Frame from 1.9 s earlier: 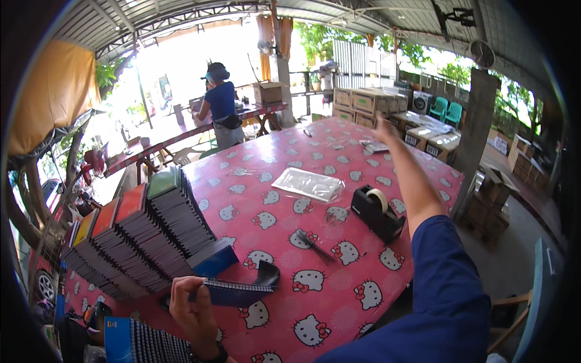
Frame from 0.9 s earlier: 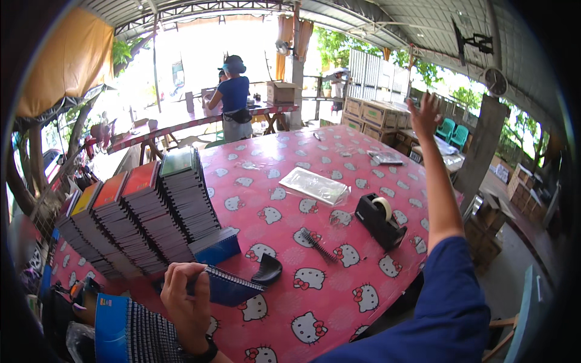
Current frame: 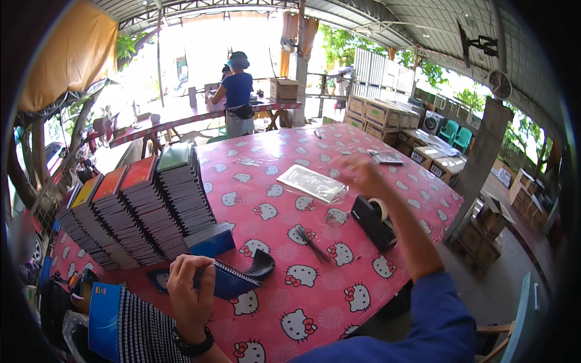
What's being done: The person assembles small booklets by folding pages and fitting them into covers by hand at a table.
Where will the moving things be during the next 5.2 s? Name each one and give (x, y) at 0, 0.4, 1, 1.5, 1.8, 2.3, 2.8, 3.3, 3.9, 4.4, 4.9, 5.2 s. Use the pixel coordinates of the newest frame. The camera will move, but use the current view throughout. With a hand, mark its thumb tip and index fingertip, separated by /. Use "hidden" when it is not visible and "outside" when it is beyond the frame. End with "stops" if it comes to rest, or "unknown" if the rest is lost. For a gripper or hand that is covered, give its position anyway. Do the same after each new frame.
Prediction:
blue spiral-bound notebook: (227, 281) (239, 280) (187, 309) (69, 306) (91, 326) (102, 317) (102, 301) stops
left hand: (205, 270)/(201, 266) (231, 269)/(227, 265) (197, 351)/(168, 333) (62, 318)/(37, 296) (75, 335)/(69, 325) (86, 344)/(74, 326) outside (261, 316)/(257, 298) (222, 278)/(222, 275) (219, 277)/(220, 275) (221, 279)/(222, 277) (226, 279)/(225, 276)
right hand: (333, 178)/(332, 163) (249, 287)/(238, 266) (192, 284)/(181, 261) (56, 269)/(38, 222) (101, 297)/(98, 280) (120, 274)/(114, 243) (389, 119)/(395, 106) (316, 190)/(317, 183) (282, 250)/(281, 244) stops

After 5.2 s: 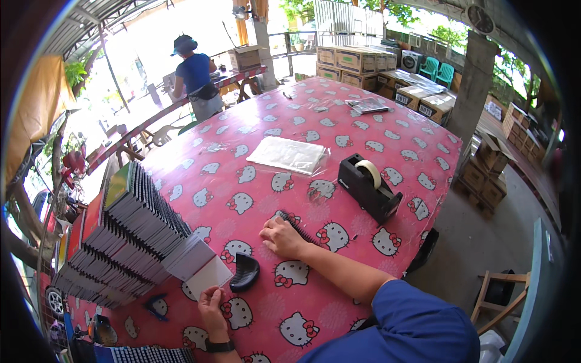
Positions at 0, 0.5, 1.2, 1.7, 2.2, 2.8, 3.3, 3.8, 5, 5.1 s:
blue punched booklet cover: (209, 279) (209, 279) (209, 279) (209, 279) (209, 279) (209, 279) (209, 279) (198, 286) (183, 268) (183, 268)
left hand: (217, 290)/(216, 287) (227, 292)/(224, 289) (229, 293)/(226, 290) (228, 291)/(225, 288) (230, 293)/(226, 290) (231, 293)/(227, 289) (227, 295)/(219, 286) (213, 293)/(205, 286) (199, 298)/(186, 290) (199, 298)/(186, 290)

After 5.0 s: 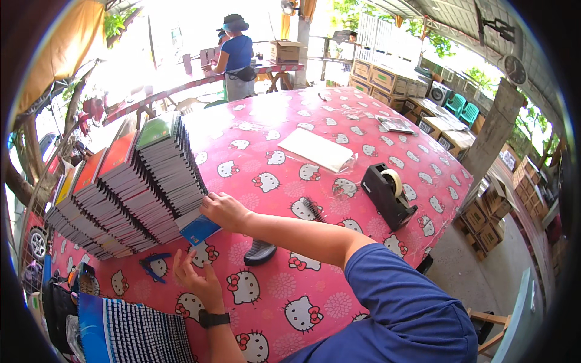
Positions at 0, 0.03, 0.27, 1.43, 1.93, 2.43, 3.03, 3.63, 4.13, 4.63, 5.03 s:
blue punched booklet cover: (201, 229) (201, 229) (201, 228) (201, 226) (209, 216) (215, 221) (244, 269) (257, 285) (266, 281) (262, 284) (269, 292)
block of white punched pages: hidden hidden hidden hidden (205, 208) (208, 218) (238, 261) (256, 281) (263, 276) (259, 282) (265, 281)
left hand: (205, 265)/(194, 254) (205, 265)/(194, 254) (205, 265)/(194, 254) (206, 265)/(191, 254) (207, 263)/(193, 254) (210, 257)/(192, 250) (237, 277)/(223, 269) (246, 286)/(241, 278) (257, 280)/(252, 273) (249, 293)/(236, 289) (250, 287)/(244, 278)
right hand: (211, 215)/(208, 211) (211, 215)/(208, 211) (211, 214)/(208, 211) (215, 210)/(212, 207) (219, 207)/(218, 197) (233, 215)/(231, 207) (257, 249)/(255, 252) (261, 278)/(259, 273) (275, 276)/(271, 271) (274, 280)/(271, 270) (272, 288)/(269, 279)

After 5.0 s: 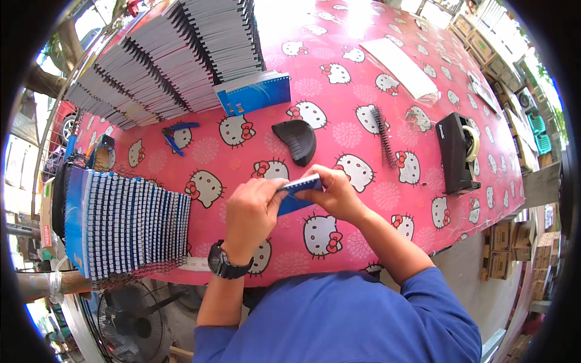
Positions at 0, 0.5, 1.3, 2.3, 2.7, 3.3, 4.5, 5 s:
blue punched booklet cover: (296, 197) (288, 186) (283, 187) (316, 157) (330, 145) (320, 156) (344, 129) (344, 129)
block of white punched pages: (298, 183) (297, 174) (305, 171) (258, 159) (257, 144) (287, 166) (310, 167) (314, 160)
left hand: (277, 185)/(274, 171) (268, 181)/(277, 177) (264, 185)/(265, 180) (235, 158)/(243, 155) (237, 143)/(243, 137) (274, 151)/(275, 146) (294, 171)/(288, 159) (310, 176)/(304, 164)
right hand: (301, 194)/(303, 182) (302, 182)/(301, 176) (308, 172)/(309, 172) (328, 145)/(322, 146) (344, 139)/(341, 127) (336, 146)/(336, 136) (315, 171)/(318, 158) (319, 175)/(316, 162)

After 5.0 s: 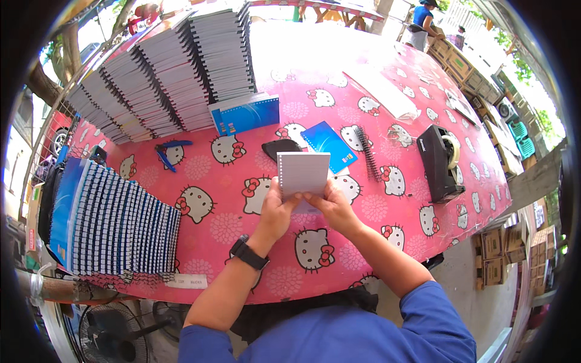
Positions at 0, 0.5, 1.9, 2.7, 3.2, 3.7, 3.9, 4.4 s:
block of white punched pages: (303, 176) (298, 175) (291, 190) (286, 187) (283, 194) (301, 198) stops
left hand: (300, 191)/(294, 180) (298, 193)/(279, 164) (296, 206)/(280, 182) (293, 197)/(287, 180) (291, 200)/(290, 183) (306, 210)/(305, 184) (306, 207)/(306, 184) (299, 205)/(302, 187)
right hand: (308, 190)/(305, 178) (311, 182)/(306, 175) (302, 187)/(296, 177) (284, 180)/(287, 175) (286, 184)/(288, 176) (312, 197)/(301, 156) (309, 198)/(300, 157) (302, 193)/(298, 158)

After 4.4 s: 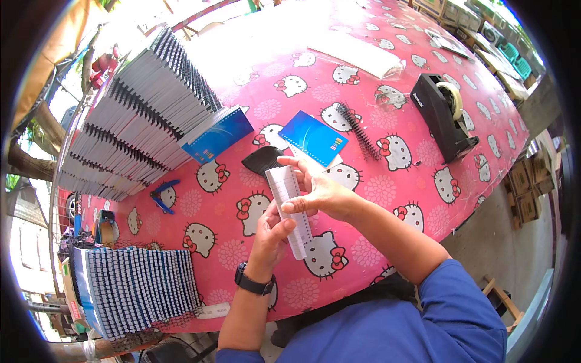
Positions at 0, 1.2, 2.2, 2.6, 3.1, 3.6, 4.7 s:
left hand: (289, 221)/(295, 193) (273, 214)/(298, 193) (263, 209)/(293, 191) (269, 210)/(282, 188) (280, 211)/(279, 190) (290, 214)/(285, 192) (282, 214)/(286, 193)
right hand: (286, 209)/(281, 163) (281, 201)/(287, 149) (280, 199)/(281, 165) (285, 192)/(280, 173) (284, 194)/(281, 187) (283, 208)/(286, 186) (279, 201)/(286, 186)

